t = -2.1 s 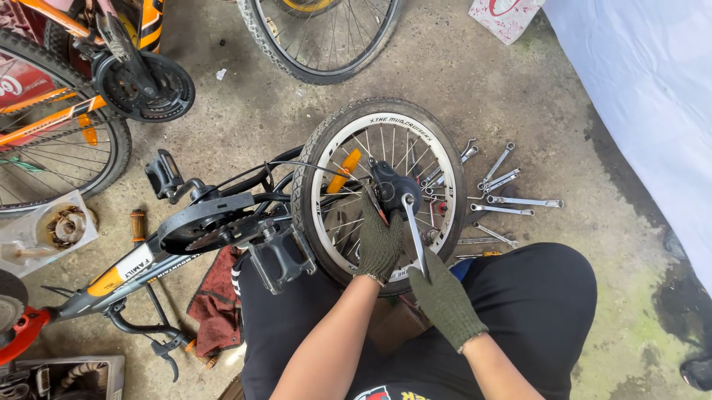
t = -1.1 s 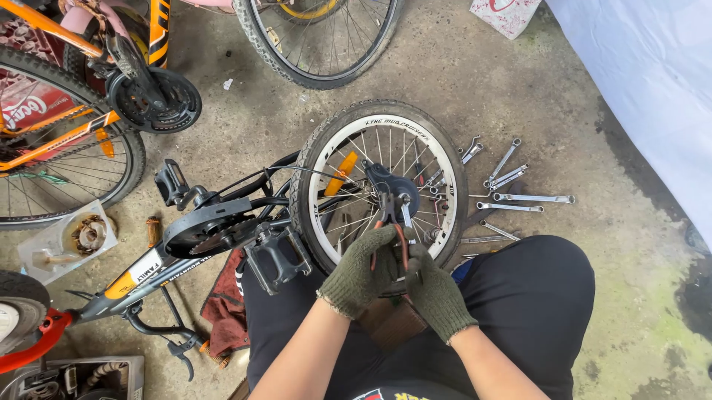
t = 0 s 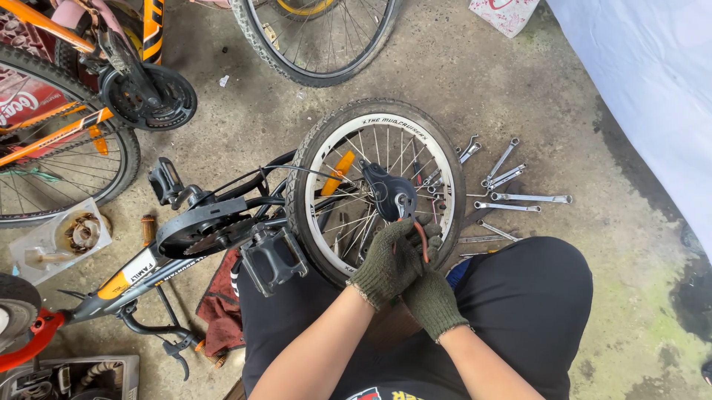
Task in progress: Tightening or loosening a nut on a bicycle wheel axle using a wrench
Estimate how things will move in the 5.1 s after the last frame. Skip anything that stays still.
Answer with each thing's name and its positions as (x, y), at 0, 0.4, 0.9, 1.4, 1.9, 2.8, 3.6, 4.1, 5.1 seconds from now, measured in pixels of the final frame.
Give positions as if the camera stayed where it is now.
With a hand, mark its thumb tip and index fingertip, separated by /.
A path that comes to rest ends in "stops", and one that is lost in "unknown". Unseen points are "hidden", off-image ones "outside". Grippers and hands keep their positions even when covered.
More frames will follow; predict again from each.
silver combination wrench: (404, 213) (403, 212) (404, 215) (402, 213) (402, 211) (405, 223) (396, 212) (398, 208) (410, 235)
red-handled pliers: (416, 232) (418, 233) (409, 234) (404, 230) (403, 234) (398, 232) (394, 231) (400, 230) (367, 225)
left hand: (398, 217)/(421, 220) (405, 221)/(425, 224) (398, 216)/(424, 228) (400, 219)/(407, 232) (394, 212)/(411, 228) (386, 207)/(398, 224) (383, 201)/(391, 219) (388, 202)/(398, 222) (360, 237)/(374, 233)
right hand: (405, 284)/(410, 270) (404, 283)/(411, 271) (407, 282)/(411, 270) (402, 289)/(408, 267) (409, 270)/(408, 262) (404, 262)/(407, 248) (372, 281)/(366, 276) (361, 271)/(356, 261) (406, 260)/(405, 260)

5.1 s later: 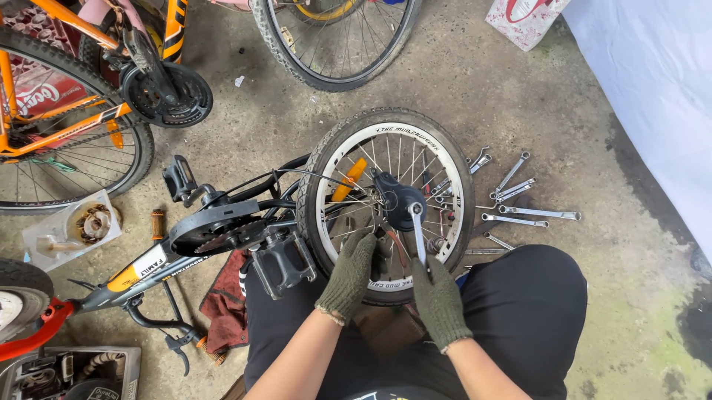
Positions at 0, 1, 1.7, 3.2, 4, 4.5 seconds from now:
silver combination wrench: (419, 240) (450, 201) (443, 223) (445, 217) (433, 228) (441, 208)
red-handled pliers: (377, 228) (379, 227) (380, 226) (378, 233) (388, 218) (387, 209)
left hand: (371, 239)/(384, 236) (393, 234)/(381, 218) (393, 234)/(383, 220) (389, 242)/(384, 232) (390, 235)/(399, 222) (409, 223)/(403, 206)
right hand: (414, 265)/(413, 264) (473, 205)/(476, 191) (455, 239)/(456, 221) (452, 223)/(458, 219) (438, 241)/(445, 238) (432, 213)/(438, 196)

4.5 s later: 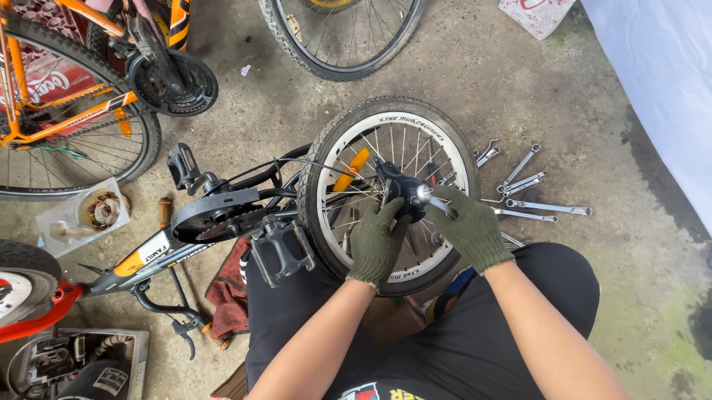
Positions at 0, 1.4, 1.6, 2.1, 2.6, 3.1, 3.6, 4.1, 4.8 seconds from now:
silver combination wrench: (439, 204) (416, 198) (443, 196) (435, 229) (428, 221) (430, 219) (430, 224) (443, 208) (436, 218)
red-handled pliers: (385, 204) (383, 190) (389, 192) (415, 236) (407, 222) (404, 222) (413, 229) (417, 230) (412, 227)
left hand: (407, 219)/(401, 201) (403, 207)/(401, 198) (395, 207)/(396, 198) (405, 229)/(410, 221) (405, 220)/(404, 211) (399, 208)/(402, 219) (400, 216)/(427, 230) (404, 222)/(423, 227) (389, 219)/(424, 226)
right hand: (430, 209)/(437, 193) (417, 205)/(420, 186) (431, 206)/(435, 188) (420, 250)/(423, 249) (423, 233)/(429, 246) (419, 232)/(423, 237) (421, 237)/(428, 245) (452, 229)/(454, 215) (440, 230)/(445, 220)

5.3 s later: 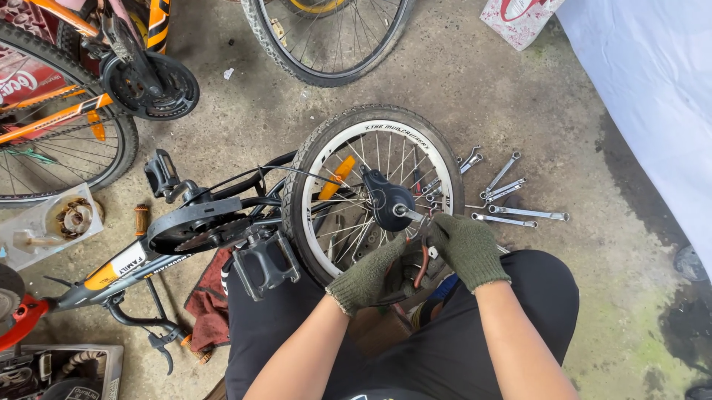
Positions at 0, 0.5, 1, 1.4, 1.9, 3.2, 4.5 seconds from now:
silver combination wrench: (419, 218) (417, 217) (420, 217) (421, 217) (420, 216) (427, 231) (428, 210)
red-handled pliers: (422, 243) (417, 240) (406, 236) (409, 233) (405, 221) stops
left hand: (402, 239)/(424, 252) (403, 230)/(420, 243) (391, 230)/(413, 236) (396, 223)/(421, 231) (404, 216)/(413, 236) (400, 223)/(402, 242) (406, 224)/(405, 241)
right hand: (434, 235)/(435, 223) (428, 231)/(440, 211) (424, 235)/(432, 212) (426, 231)/(429, 217) (428, 226)/(433, 213) (419, 240)/(426, 226) (428, 218)/(428, 199)

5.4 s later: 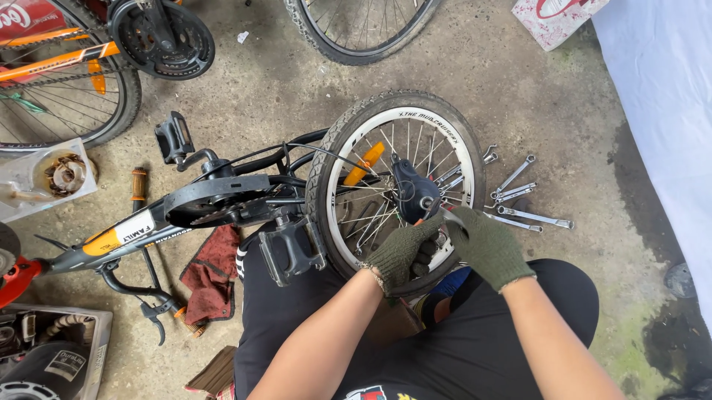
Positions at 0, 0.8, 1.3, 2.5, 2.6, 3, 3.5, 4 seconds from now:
silver combination wrench: (453, 218) (453, 190) (449, 209) (449, 197) (449, 197) (447, 211) (445, 220) (447, 218)
left hand: (419, 215)/(423, 234) (435, 220)/(429, 234) (426, 218)/(429, 235) (432, 222)/(431, 236) (433, 222)/(431, 236) (427, 219)/(427, 236) (418, 217)/(429, 236) (449, 233)/(450, 250)
right hand: (447, 226)/(450, 210) (449, 192)/(456, 182) (448, 219)/(444, 206) (454, 200)/(455, 190) (455, 200)/(454, 190) (446, 225)/(445, 208) (442, 234)/(448, 216) (447, 227)/(449, 214)

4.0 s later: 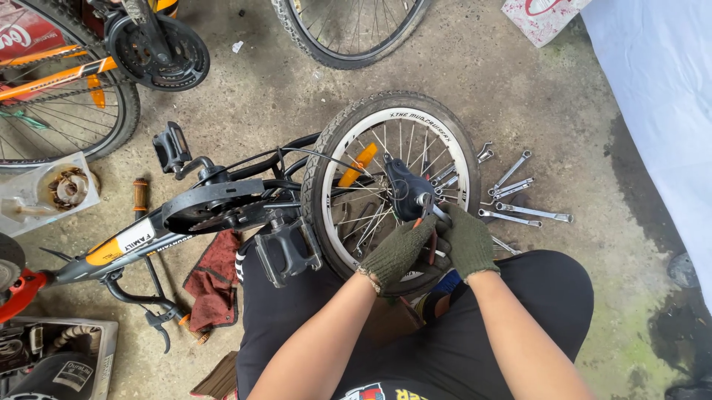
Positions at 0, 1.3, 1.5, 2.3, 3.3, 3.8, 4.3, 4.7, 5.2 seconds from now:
silver combination wrench: (439, 213) (439, 201) (439, 200) (441, 203) (453, 213) (451, 197) (451, 185) (445, 184) (454, 184)
red-handled pliers: (425, 220) (392, 208) (397, 208) (414, 218) (441, 223) (434, 191) (434, 185) (423, 185) (429, 182)
left hand: (438, 227)/(441, 244) (407, 219)/(404, 215) (413, 216)/(408, 210) (433, 233)/(427, 217) (440, 221)/(439, 206) (413, 208)/(390, 186) (412, 210)/(399, 190) stops
right hand: (440, 223)/(442, 210) (422, 200)/(431, 203) (423, 192)/(433, 203) (418, 206)/(425, 202) (449, 221)/(444, 212) (450, 187)/(438, 194) (457, 184)/(437, 189) (447, 190)/(438, 187) (452, 189)/(440, 190)

